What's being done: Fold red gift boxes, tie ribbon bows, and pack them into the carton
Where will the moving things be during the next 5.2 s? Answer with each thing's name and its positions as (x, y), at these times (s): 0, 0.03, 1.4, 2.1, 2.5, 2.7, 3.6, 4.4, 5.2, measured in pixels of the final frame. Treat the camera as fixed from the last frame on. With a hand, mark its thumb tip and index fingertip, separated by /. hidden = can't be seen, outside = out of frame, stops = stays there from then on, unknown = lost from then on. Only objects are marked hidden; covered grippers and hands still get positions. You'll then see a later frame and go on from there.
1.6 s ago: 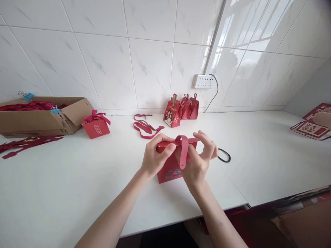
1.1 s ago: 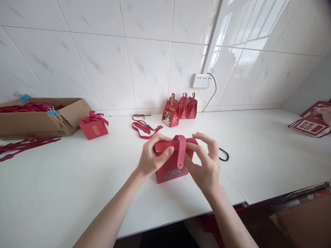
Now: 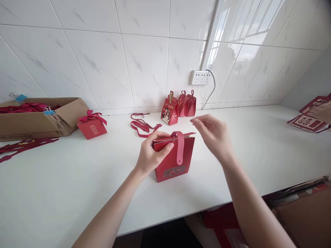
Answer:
red gift box with window: (173, 159) (173, 159) (171, 161) (168, 156) (167, 154) (167, 154) (167, 154) (167, 153) (165, 153)
red leather handle strap: (180, 145) (181, 145) (179, 150) (180, 122) hidden hidden hidden hidden hidden
left hand: (173, 144)/(170, 138) (173, 144)/(170, 138) (168, 145)/(164, 143) (160, 141)/(159, 140) (161, 140)/(160, 139) (162, 140)/(161, 139) (161, 140)/(156, 139) (157, 139)/(151, 147) (153, 137)/(151, 142)
right hand: (193, 123)/(189, 127) (188, 125)/(185, 128) (170, 140)/(169, 142) (180, 124)/(180, 127) (182, 134)/(183, 138) (182, 120)/(176, 130) (174, 141)/(179, 142) (175, 139)/(183, 141) (178, 140)/(180, 142)

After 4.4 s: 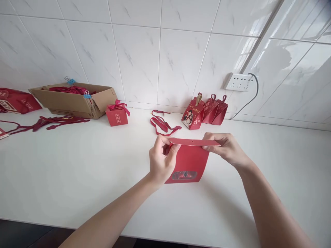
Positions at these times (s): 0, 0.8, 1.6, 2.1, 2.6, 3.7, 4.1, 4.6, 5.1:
red leather handle strap: hidden hidden hidden hidden (211, 148) (203, 147) (204, 140) (190, 124) (170, 149)
left hand: (179, 142)/(170, 150) (176, 139)/(171, 143) (177, 142)/(166, 139) (175, 147)/(177, 144) (178, 142)/(173, 146) stops
right hand: (200, 148)/(208, 152) (205, 150)/(205, 152) (199, 148)/(205, 150) (199, 147)/(208, 152) (222, 126)/(206, 142) (201, 147)/(201, 148) (201, 142)/(201, 141) (214, 128)/(211, 129) (204, 150)/(196, 155)

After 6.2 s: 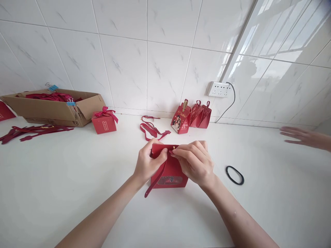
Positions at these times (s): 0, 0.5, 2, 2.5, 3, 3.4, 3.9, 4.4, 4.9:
red gift box with window: (169, 169) (169, 169) (169, 170) (164, 160) (160, 152) (181, 177) (175, 174) stops
red leather handle strap: (157, 176) (156, 175) (148, 152) (159, 151) (168, 150) (176, 149) (172, 150) (174, 151) (176, 149)
small red gift box with ribbon bow: (104, 123) (104, 123) (127, 100) (293, 145) outside outside outside outside hidden
left hand: (166, 149)/(162, 153) (166, 149)/(162, 153) (133, 113)/(114, 100) (261, 155)/(256, 132) (250, 130)/(247, 124) (185, 154)/(180, 148) (175, 156)/(172, 157) (172, 151)/(168, 160) (169, 147)/(171, 150)

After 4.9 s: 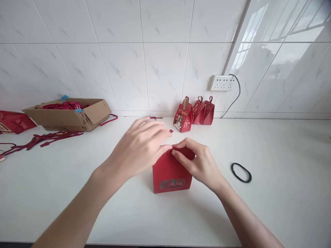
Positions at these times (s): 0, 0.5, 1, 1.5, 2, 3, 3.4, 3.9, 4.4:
red gift box with window: (172, 172) (172, 170) (170, 171) (171, 170) (172, 171) (172, 173) (172, 172) (172, 172) (169, 145)
red leather handle strap: (172, 148) (161, 140) (159, 135) (160, 134) (171, 135) (182, 127) (177, 136) (178, 136) (189, 198)
left hand: (164, 147)/(166, 150) (165, 139)/(160, 122) (159, 140)/(158, 145) (177, 150)/(177, 148) (176, 149)/(174, 152) (174, 151)/(173, 154) (175, 151)/(169, 156) (175, 151)/(173, 155) (170, 158)/(175, 160)
right hand: (175, 151)/(173, 152) (176, 151)/(171, 151) (177, 152)/(173, 151) (178, 149)/(172, 150) (178, 151)/(175, 146) (177, 146)/(177, 152) (176, 151)/(174, 152) (177, 151)/(175, 155) (184, 161)/(177, 163)

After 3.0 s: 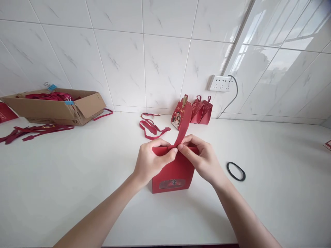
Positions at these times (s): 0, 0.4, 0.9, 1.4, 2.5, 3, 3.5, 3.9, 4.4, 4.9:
red gift box with window: (173, 172) (173, 171) (172, 170) (171, 142) (195, 190) (193, 193) (175, 168) (171, 168) stops
red leather handle strap: (185, 124) (179, 134) (180, 134) (192, 198) (152, 213) (150, 215) (162, 180) (191, 197) (168, 171) (180, 187)
left hand: (175, 149)/(173, 152) (176, 149)/(170, 154) (176, 149)/(174, 153) (171, 156)/(177, 158) (180, 169)/(181, 178) (178, 169)/(181, 179) (169, 155)/(175, 163) (173, 153)/(174, 160) stops
right hand: (179, 144)/(179, 150) (178, 149)/(176, 150) (178, 149)/(177, 153) (187, 159)/(180, 162) (182, 172)/(185, 177) (182, 182)/(179, 180) (185, 163)/(181, 170) (192, 168)/(190, 172) (184, 163)/(180, 160) (195, 167)/(188, 170)

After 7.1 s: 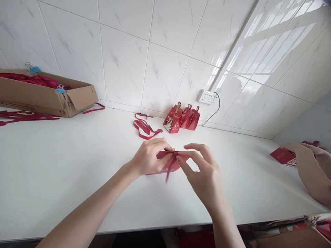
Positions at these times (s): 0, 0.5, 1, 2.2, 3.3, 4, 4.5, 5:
red gift box with window: (168, 163) (170, 163) (173, 162) (175, 157) (174, 155) stops
red leather handle strap: (170, 167) (191, 180) (179, 183) (186, 190) (185, 186) (185, 188) (187, 192) (181, 188)
left hand: (171, 151)/(174, 155) (173, 152)/(174, 155) (174, 155)/(175, 161) (178, 159)/(178, 166) stops
right hand: (182, 155)/(179, 155) (193, 156)/(188, 161) (183, 161)/(178, 169) (188, 172)/(185, 170) (189, 165)/(182, 172) (184, 171)/(183, 172) (187, 167)/(185, 173) (182, 167)/(178, 174)

